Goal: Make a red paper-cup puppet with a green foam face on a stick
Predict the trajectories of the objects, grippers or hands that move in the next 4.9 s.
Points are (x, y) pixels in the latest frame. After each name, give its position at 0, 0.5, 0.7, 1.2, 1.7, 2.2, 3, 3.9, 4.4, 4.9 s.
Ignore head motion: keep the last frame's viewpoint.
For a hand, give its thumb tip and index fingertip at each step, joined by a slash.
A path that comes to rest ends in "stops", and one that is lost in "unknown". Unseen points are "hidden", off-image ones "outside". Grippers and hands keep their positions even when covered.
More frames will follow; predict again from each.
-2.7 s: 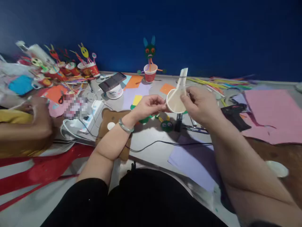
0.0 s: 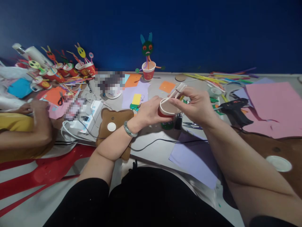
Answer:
red paper cup with white straws: (168, 108) (169, 110) (170, 109) (171, 110) (171, 109) (172, 109) (173, 109) (176, 118) (174, 116) (173, 115)
left hand: (171, 118)/(165, 105) (173, 121)/(167, 108) (173, 121)/(165, 108) (175, 121)/(168, 107) (175, 121)/(167, 107) (177, 121)/(168, 106) (177, 123)/(170, 105) (176, 132)/(177, 109) (176, 130)/(173, 106) (177, 128)/(174, 106)
right hand: (165, 99)/(172, 102) (164, 101)/(170, 104) (166, 100)/(173, 103) (166, 102)/(173, 103) (168, 102)/(177, 102) (170, 99)/(179, 102) (172, 97)/(183, 102) (182, 111)/(184, 114) (178, 110)/(180, 114) (175, 110)/(175, 114)

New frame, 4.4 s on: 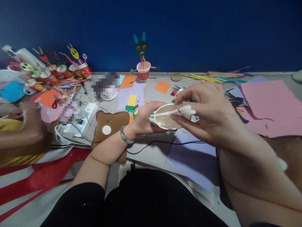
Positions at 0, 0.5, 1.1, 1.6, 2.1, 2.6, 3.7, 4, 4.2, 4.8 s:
red paper cup with white straws: (168, 117) (167, 117) (167, 117) (168, 116) (167, 116) (168, 116) (176, 110) stops
left hand: (171, 132)/(168, 107) (172, 130)/(168, 107) (173, 132)/(170, 107) (173, 132)/(170, 108) (173, 130)/(171, 108) (173, 132)/(169, 108) (165, 105)/(166, 110) (164, 106)/(166, 112) (163, 104)/(166, 110) (165, 106)/(162, 109)
right hand: (171, 112)/(174, 117) (169, 112)/(169, 116) (172, 113)/(169, 117) (171, 111)/(172, 118) (170, 111)/(172, 117) (170, 111)/(169, 114) (182, 100)/(190, 110) (183, 100)/(196, 113) (183, 100)/(196, 111) (181, 101)/(197, 114)

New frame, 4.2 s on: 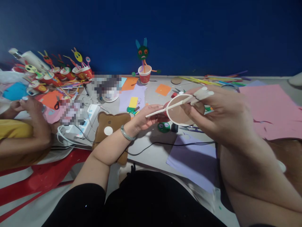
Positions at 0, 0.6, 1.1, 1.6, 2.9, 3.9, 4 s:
red paper cup with white straws: (178, 110) (177, 110) (176, 108) (177, 106) (167, 93) (177, 106) (180, 107)
left hand: (164, 106)/(167, 112) (166, 108)/(162, 111) (165, 104)/(160, 107) (165, 107)/(162, 109) (165, 104)/(162, 104) (174, 116)/(172, 112) (176, 119)/(174, 116)
right hand: (183, 102)/(196, 113) (182, 103)/(197, 116) (178, 102)/(176, 108) (180, 101)/(185, 107) (191, 75)/(193, 78) (179, 98)/(177, 95) (182, 100)/(181, 99)

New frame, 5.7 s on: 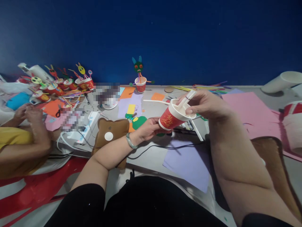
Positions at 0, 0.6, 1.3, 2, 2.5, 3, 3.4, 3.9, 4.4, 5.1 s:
red paper cup with white straws: (174, 115) (175, 117) (176, 116) (175, 118) (176, 122) (175, 123) (174, 118) (176, 117) (173, 115) (170, 113)
left hand: (171, 127)/(169, 123) (172, 128)/(171, 126) (171, 126)/(171, 125) (173, 129)/(169, 127) (173, 131)/(171, 127) (175, 132)/(173, 130) (171, 129)/(169, 126) (170, 128)/(168, 126) (171, 125)/(169, 122) (170, 124)/(166, 119)
right hand: (183, 112)/(179, 107) (176, 110)/(177, 105) (178, 107)/(176, 104) (175, 108)/(177, 109) (176, 111)/(178, 108) unknown

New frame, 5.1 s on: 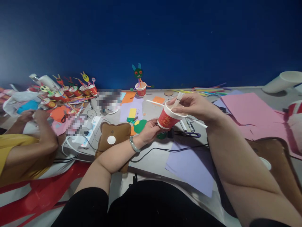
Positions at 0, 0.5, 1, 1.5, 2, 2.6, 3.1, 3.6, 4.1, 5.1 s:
red paper cup with white straws: (169, 116) (168, 115) (168, 115) (172, 117) (172, 116) (171, 116) (167, 113) (164, 110) (165, 109) (166, 112)
left hand: (170, 126)/(167, 122) (168, 124)/(164, 122) (166, 123)/(164, 122) (167, 124)/(164, 125) (169, 128)/(167, 126) (169, 126)/(166, 125) (165, 123)/(164, 120) (165, 120)/(161, 116) (165, 121)/(162, 117) (164, 121)/(162, 121)
right hand: (168, 109)/(167, 107) (165, 108)/(169, 109) (166, 104)/(170, 105) (172, 98)/(176, 102) (172, 99)/(176, 103) (172, 102)/(175, 103) (171, 101)/(169, 100) (176, 104)/(170, 104) (172, 106)/(174, 106) (166, 102)/(165, 107)

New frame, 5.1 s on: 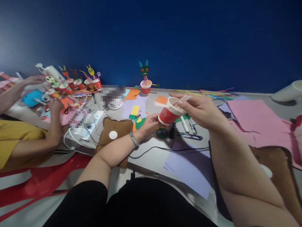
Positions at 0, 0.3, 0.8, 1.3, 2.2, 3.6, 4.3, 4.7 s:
red paper cup with white straws: (171, 112) (173, 114) (173, 114) (172, 114) (169, 116) (176, 115) (175, 128) (176, 127)
left hand: (168, 120)/(165, 120) (170, 123)/(169, 121) (169, 127)/(168, 125) (171, 126)/(168, 125) (159, 112)/(154, 113) (157, 122)/(158, 112) (175, 134)/(163, 128) (169, 135)/(156, 132)
right hand: (173, 101)/(171, 106) (171, 102)/(172, 108) (169, 104)/(181, 112) (169, 106)/(185, 113) (170, 110)/(181, 115) (173, 108)/(181, 113) (170, 118)/(181, 123) (170, 115)/(185, 122)

